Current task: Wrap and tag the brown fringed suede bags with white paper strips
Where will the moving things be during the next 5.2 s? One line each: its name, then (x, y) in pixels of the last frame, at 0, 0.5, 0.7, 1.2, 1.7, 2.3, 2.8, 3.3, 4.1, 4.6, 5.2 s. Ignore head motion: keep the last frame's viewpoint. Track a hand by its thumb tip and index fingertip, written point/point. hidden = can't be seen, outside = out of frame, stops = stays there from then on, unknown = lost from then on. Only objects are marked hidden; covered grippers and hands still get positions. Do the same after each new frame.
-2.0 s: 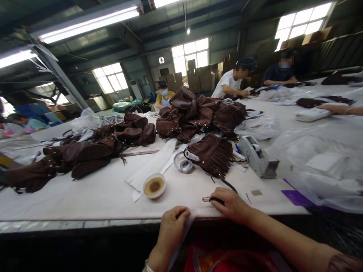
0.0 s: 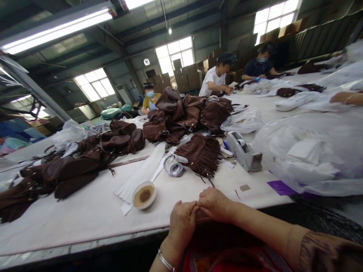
brown bag strap with buckle: (200, 204) (201, 202) (203, 198) (200, 185) (190, 188) (193, 186) (186, 197) (185, 196) (191, 192) (192, 189) (193, 183)
white paper strip sleeve: (196, 210) (198, 205) (167, 228) (172, 197) (177, 193) (190, 187) (185, 197) (179, 193) (191, 192) (192, 189) (193, 183)
left hand: (194, 207)/(199, 204) (197, 202)/(201, 202) (196, 198)/(201, 199) (197, 180)/(200, 185) (204, 175)/(204, 176) (182, 195)/(181, 184) (183, 197)/(184, 199) (182, 192)/(177, 196) (185, 193)/(187, 190) (189, 184)/(184, 190) (192, 184)/(194, 187)
right hand: (201, 208)/(203, 209) (204, 202)/(206, 205) (207, 196)/(200, 196) (203, 180)/(203, 184) (210, 173)/(207, 174) (205, 176)/(206, 180) (188, 198)/(190, 199) (192, 200)/(195, 202) (193, 186)/(194, 185) (193, 196)/(195, 196) (207, 193)/(204, 193)

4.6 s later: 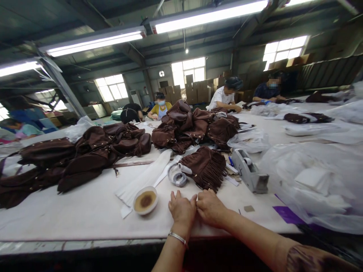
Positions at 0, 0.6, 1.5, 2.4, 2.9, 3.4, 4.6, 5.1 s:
brown bag strap with buckle: (196, 201) (197, 195) (199, 191) (198, 210) (195, 202) (197, 205) (198, 205) (201, 203)
white paper strip sleeve: (196, 201) (197, 195) (199, 191) (198, 210) (195, 202) (197, 205) (198, 205) (201, 203)
piece of clear tape: hidden hidden hidden hidden hidden hidden (242, 184) (220, 220)
left hand: (193, 195)/(187, 201) (196, 196)/(197, 199) (199, 198)/(200, 195) (195, 219)/(199, 220) (199, 212)/(201, 209) (202, 211)/(201, 209) (200, 213)/(199, 209) (203, 198)/(202, 206)
right hand: (197, 208)/(198, 208) (211, 208)/(208, 207) (206, 203)/(206, 204) (205, 216)/(205, 212) (202, 213)/(201, 212) (240, 188)/(239, 192) (253, 189)/(248, 191) (229, 224)/(234, 233)

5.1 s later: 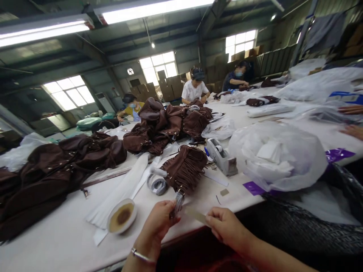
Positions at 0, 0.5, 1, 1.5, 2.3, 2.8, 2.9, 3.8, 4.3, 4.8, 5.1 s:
brown bag strap with buckle: (178, 204) (180, 204) (182, 204) (184, 203) (185, 202) (187, 200) (188, 200) (184, 203) (184, 205) (179, 207) (178, 214)
white paper strip sleeve: (178, 204) (180, 204) (182, 204) (184, 203) (185, 202) (187, 200) (188, 200) (184, 203) (184, 205) (179, 207) (178, 214)
piece of clear tape: (197, 215) (195, 212) (192, 214) (189, 215) (190, 209) hidden hidden hidden hidden hidden hidden
right hand: (204, 217)/(210, 225) (198, 211)/(203, 215) unknown

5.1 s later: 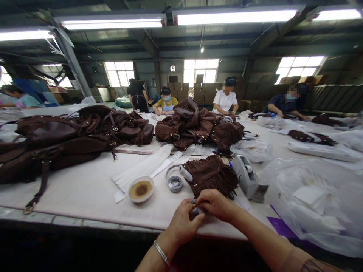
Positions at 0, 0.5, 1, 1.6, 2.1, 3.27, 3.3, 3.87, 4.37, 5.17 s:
piece of clear tape: hidden hidden hidden hidden hidden hidden hidden hidden (262, 188) (207, 220)
left hand: (201, 214)/(203, 211) (200, 211)/(202, 215) (199, 210)/(202, 211) (200, 214)/(203, 216) (200, 215)/(204, 214) (201, 212)/(201, 220) (201, 212)/(201, 220) (200, 211)/(198, 212) (202, 211)/(199, 211) (199, 212)/(200, 217)
right hand: (202, 206)/(197, 210) (200, 203)/(200, 206) (201, 210)/(199, 213) (201, 205)/(198, 210) (200, 207)/(199, 211) (207, 229)/(198, 213) (208, 230)/(198, 215) (259, 172)/(262, 178) (267, 188)/(264, 193) (215, 219)/(217, 230)

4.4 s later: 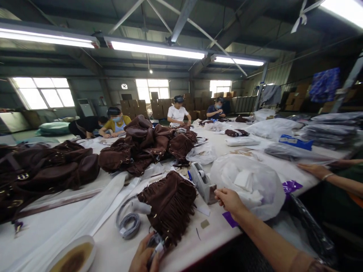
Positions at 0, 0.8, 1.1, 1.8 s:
brown bag strap with buckle: (156, 243) (155, 249) stops
white paper strip sleeve: (156, 243) (155, 249) stops
piece of clear tape: (213, 192) (167, 263) (157, 258) (158, 255)
left hand: (161, 252)/(161, 251) (157, 257)/(160, 263) (156, 263)/(160, 258) (154, 265)/(160, 253)
right hand: (215, 190)/(215, 195) (174, 256)/(179, 269) (155, 257)/(163, 264) (157, 257)/(165, 263)

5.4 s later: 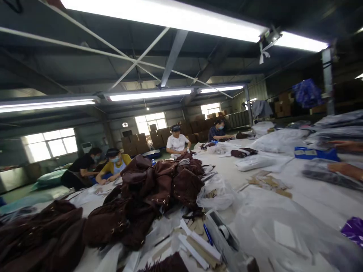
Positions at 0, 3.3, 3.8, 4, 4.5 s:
brown fringed suede bag: (167, 265) outside outside outside outside

